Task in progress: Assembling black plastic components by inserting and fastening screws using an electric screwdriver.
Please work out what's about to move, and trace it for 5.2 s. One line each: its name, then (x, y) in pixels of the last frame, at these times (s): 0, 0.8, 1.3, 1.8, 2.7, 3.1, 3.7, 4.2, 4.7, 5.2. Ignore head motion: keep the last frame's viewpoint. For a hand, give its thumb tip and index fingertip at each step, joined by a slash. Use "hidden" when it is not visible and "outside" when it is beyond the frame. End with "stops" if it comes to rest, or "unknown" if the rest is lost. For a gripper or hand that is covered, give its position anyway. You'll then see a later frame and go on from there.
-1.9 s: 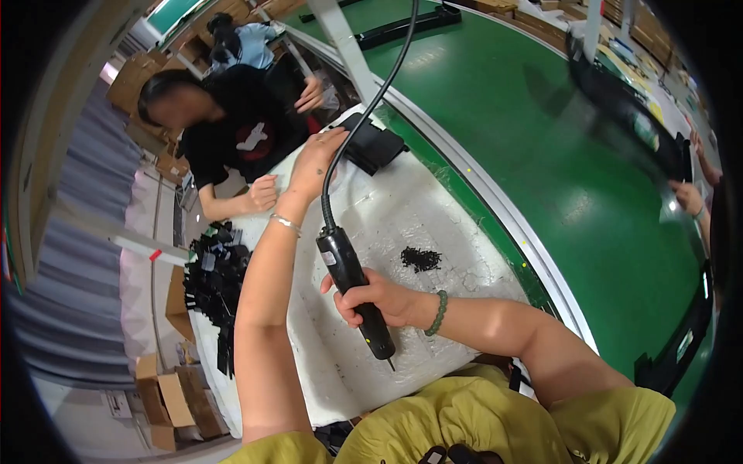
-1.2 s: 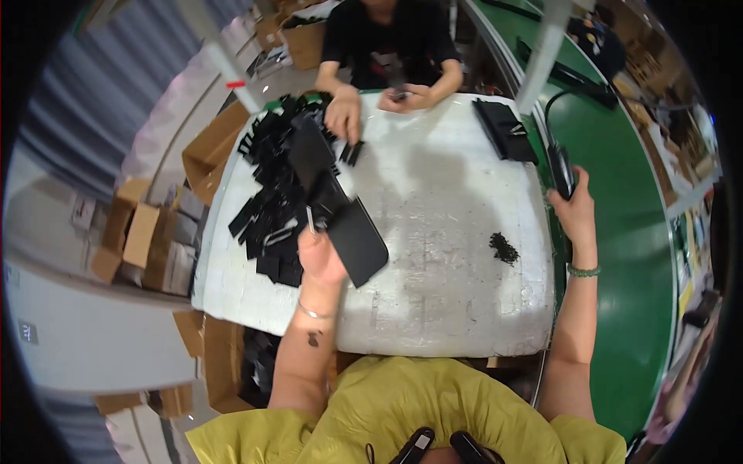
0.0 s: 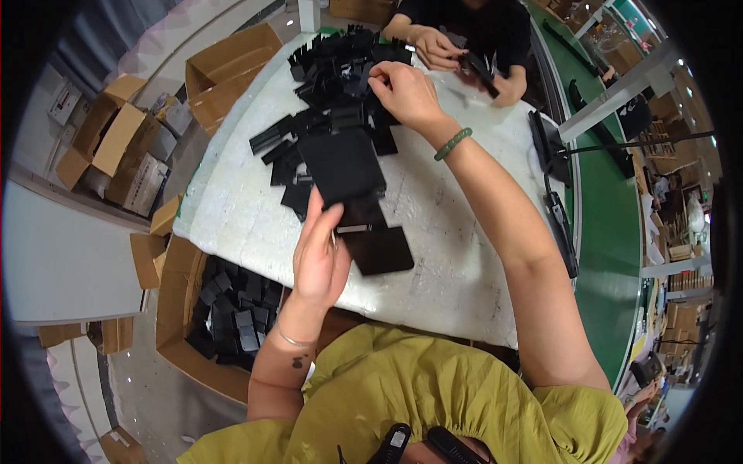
black hinged plastic assembly: (358, 206) (381, 238) (434, 239) (438, 237) (465, 238) (472, 245) (489, 239) (493, 240) (489, 234) (493, 234)
small glossy black slotted piece: hidden (420, 187) (440, 251) (442, 248) (466, 247) (473, 255) hidden hidden hidden hidden
left hand: (335, 207)/(336, 168) (388, 277)/(381, 222) (437, 269)/(429, 212) (442, 262)/(434, 210) (439, 259)/(418, 205) (427, 275)/(461, 267) (478, 244)/(483, 240) (478, 248)/(491, 242) (466, 263)/(475, 253) (482, 255)/(492, 252)
right hand: (371, 79)/(377, 75) (451, 171)/(434, 149) (476, 268)/(464, 227) (482, 264)/(479, 220) (489, 255)/(497, 232) (491, 264)/(505, 238) (493, 267)/(512, 242) (493, 272)/(511, 246) (499, 263)/(511, 240) (502, 262)/(515, 237)

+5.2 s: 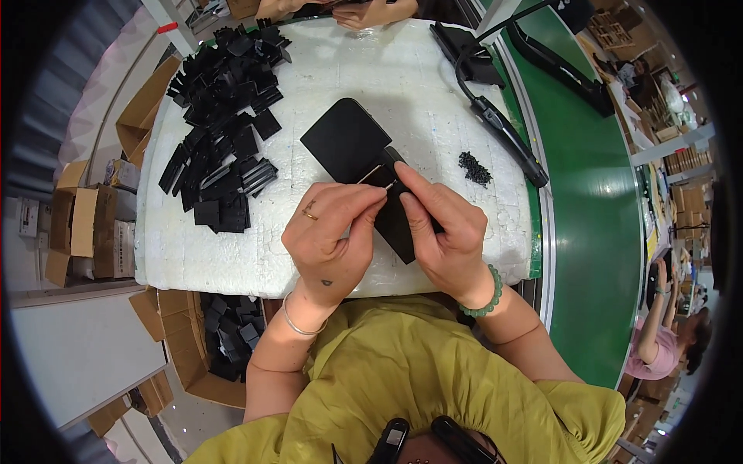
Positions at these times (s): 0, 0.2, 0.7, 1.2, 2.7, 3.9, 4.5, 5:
black electric screwdriver: (511, 142) (511, 142) (511, 142) (511, 142) (551, 206) (589, 206) (582, 177) (609, 209)
black hinged plastic assembly: (374, 171) (375, 171) (376, 176) (395, 230) (367, 221) (418, 248) stops
small black plastic cover plate: hidden hidden hidden hidden (354, 220) (411, 247) hidden hidden
left hand: (374, 199)/(377, 192) (377, 201)/(384, 193) (372, 216)/(389, 196) (371, 265)/(401, 200) (353, 208)/(357, 197) (396, 279)/(407, 238) (417, 240)/(415, 203) (482, 196)/(490, 183)
right hand: (405, 198)/(401, 164) (406, 199)/(402, 165) (405, 204)/(401, 171) (419, 217)/(404, 199) (522, 220)/(536, 177) (589, 197)/(596, 169) (559, 161)/(566, 145) (608, 211)/(621, 175)

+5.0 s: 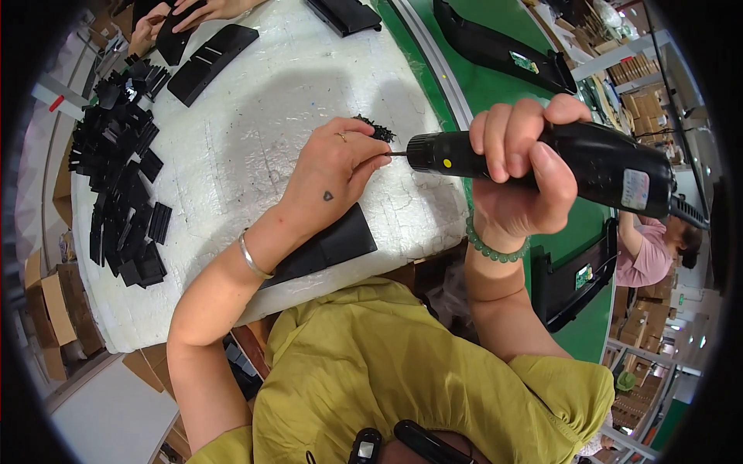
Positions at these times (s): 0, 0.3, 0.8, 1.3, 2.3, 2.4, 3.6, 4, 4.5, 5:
black electric screwdriver: (540, 160) (534, 213) (426, 257) (339, 305) (253, 284) (253, 286) (462, 300) (391, 312) (326, 342) (322, 358)
black hinged plastic assembly: (316, 247) (316, 247) (297, 252) (306, 251) (306, 254) (307, 255) (286, 255) (286, 255) (312, 238) (313, 236)
small black plastic cover plate: hidden hidden (304, 248) (306, 252) hidden hidden hidden (289, 258) (315, 237) (317, 235)
left hand: (383, 162)/(387, 146) (368, 175)/(374, 166) (272, 217)/(261, 212) (305, 243)/(283, 236) (308, 241)/(289, 236) (308, 241)/(288, 236) (318, 277)/(288, 266) (291, 251)/(252, 194) (314, 249)/(291, 217) (315, 245)/(291, 217)
right hand: (545, 154)/(556, 97) (540, 241)/(577, 164) (440, 298)/(447, 214) (327, 305)/(325, 218) (250, 268)/(259, 215) (253, 268)/(257, 218) (487, 423)/(550, 358) (384, 365)/(371, 312) (310, 348)/(313, 295) (298, 346)/(313, 319)

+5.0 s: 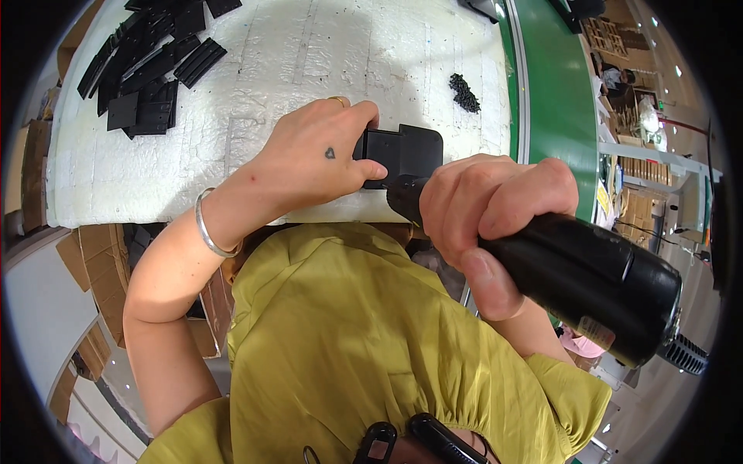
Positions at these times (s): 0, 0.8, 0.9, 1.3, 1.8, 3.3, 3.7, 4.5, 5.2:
black electric screwdriver: (540, 258) (523, 159) (515, 163) (539, 164) (536, 136) (535, 171) (541, 160) (587, 176) (588, 136)
black hinged plastic assembly: (374, 157) (444, 118) (430, 132) (456, 125) (58, 174) stops
black hinged plastic assembly: hidden outside outside outside outside outside outside (370, 158) (384, 169)
small black plastic cover plate: (382, 157) (448, 128) (432, 142) (453, 136) hidden hidden hidden hidden hidden
small black plastic cover plate: hidden hidden hidden hidden hidden (185, 28) (330, 128) (351, 152) (387, 166)
left hand: (378, 166)/(362, 127) (425, 165)/(390, 63) (370, 104)/(386, 69) (234, 123)/(260, 83) (48, 199)/(31, 204) (191, 33)/(187, 11) (318, 114)/(321, 90) (364, 164)/(363, 125) (427, 120)/(436, 82)
right hand: (449, 252)/(502, 220) (457, 175)/(482, 99) (447, 184)/(468, 109) (472, 195)/(490, 106) (511, 124)/(510, 87) (518, 150)/(535, 128) (518, 143)/(533, 116) (584, 157)/(599, 131) (579, 111)/(590, 105)

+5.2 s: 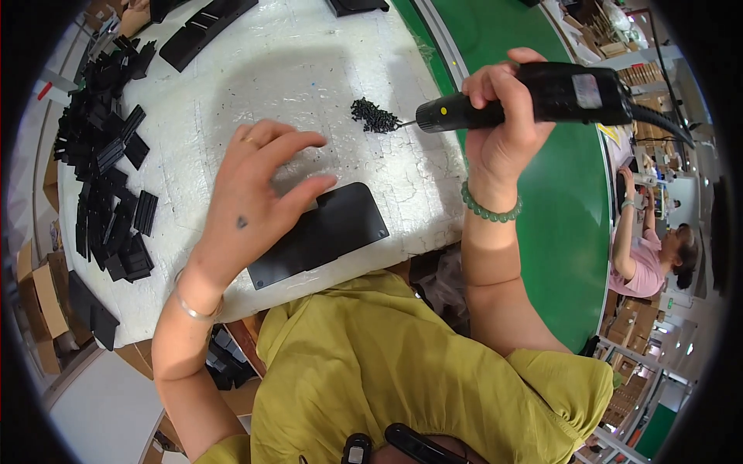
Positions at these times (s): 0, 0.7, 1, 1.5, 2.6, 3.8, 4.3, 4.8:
black electric screwdriver: (525, 99) (563, 159) (558, 213) (499, 246) (361, 287) (429, 347) (446, 391) (392, 336)
black hinged plastic assembly: (316, 237) (316, 237) (316, 237) (316, 237) (314, 237) (292, 255) (292, 255) (309, 231)
small black plastic cover plate: (311, 238) (311, 238) (311, 238) (311, 238) (319, 234) (297, 253) (305, 241) (312, 232)
left hand: (328, 182)/(319, 138) (392, 143)/(389, 133) (378, 163)/(382, 151) (306, 175)/(307, 159) (319, 230)/(276, 221) (261, 219)/(280, 208) (270, 231)/(296, 225) (303, 216)/(273, 177)
right hand: (498, 73)/(512, 54) (587, 154)/(610, 94) (569, 234)/(621, 174) (501, 252)/(561, 170) (290, 278)/(307, 218) (503, 415)/(609, 385) outside/(577, 447) (355, 320)/(338, 262)

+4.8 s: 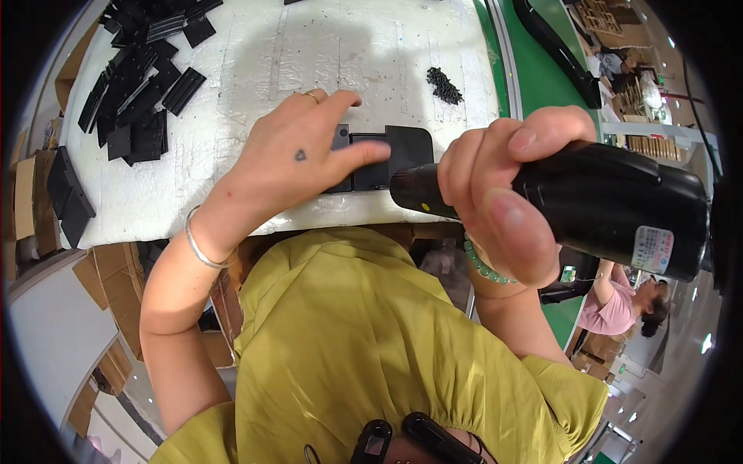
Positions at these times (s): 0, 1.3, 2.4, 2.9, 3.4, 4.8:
black electric screwdriver: (551, 200) (589, 182) (435, 135) (446, 134) (470, 116) (543, 67)
black hinged plastic assembly: (366, 160) (310, 63) (254, 102) (63, 231) hidden hidden
small black plastic cover plate: (369, 161) (307, 71) (247, 123) hidden hidden hidden
left hand: (373, 139)/(350, 96) (298, 82)/(301, 63) (183, 191)/(177, 157) (64, 259)/(65, 250) (68, 267)/(66, 259) (362, 156)/(361, 111)
right hand: (499, 196)/(535, 120) (552, 162)/(567, 95) (386, 160)/(384, 92) (423, 129)/(416, 86) (435, 119)/(429, 74) (520, 42)/(530, 28)

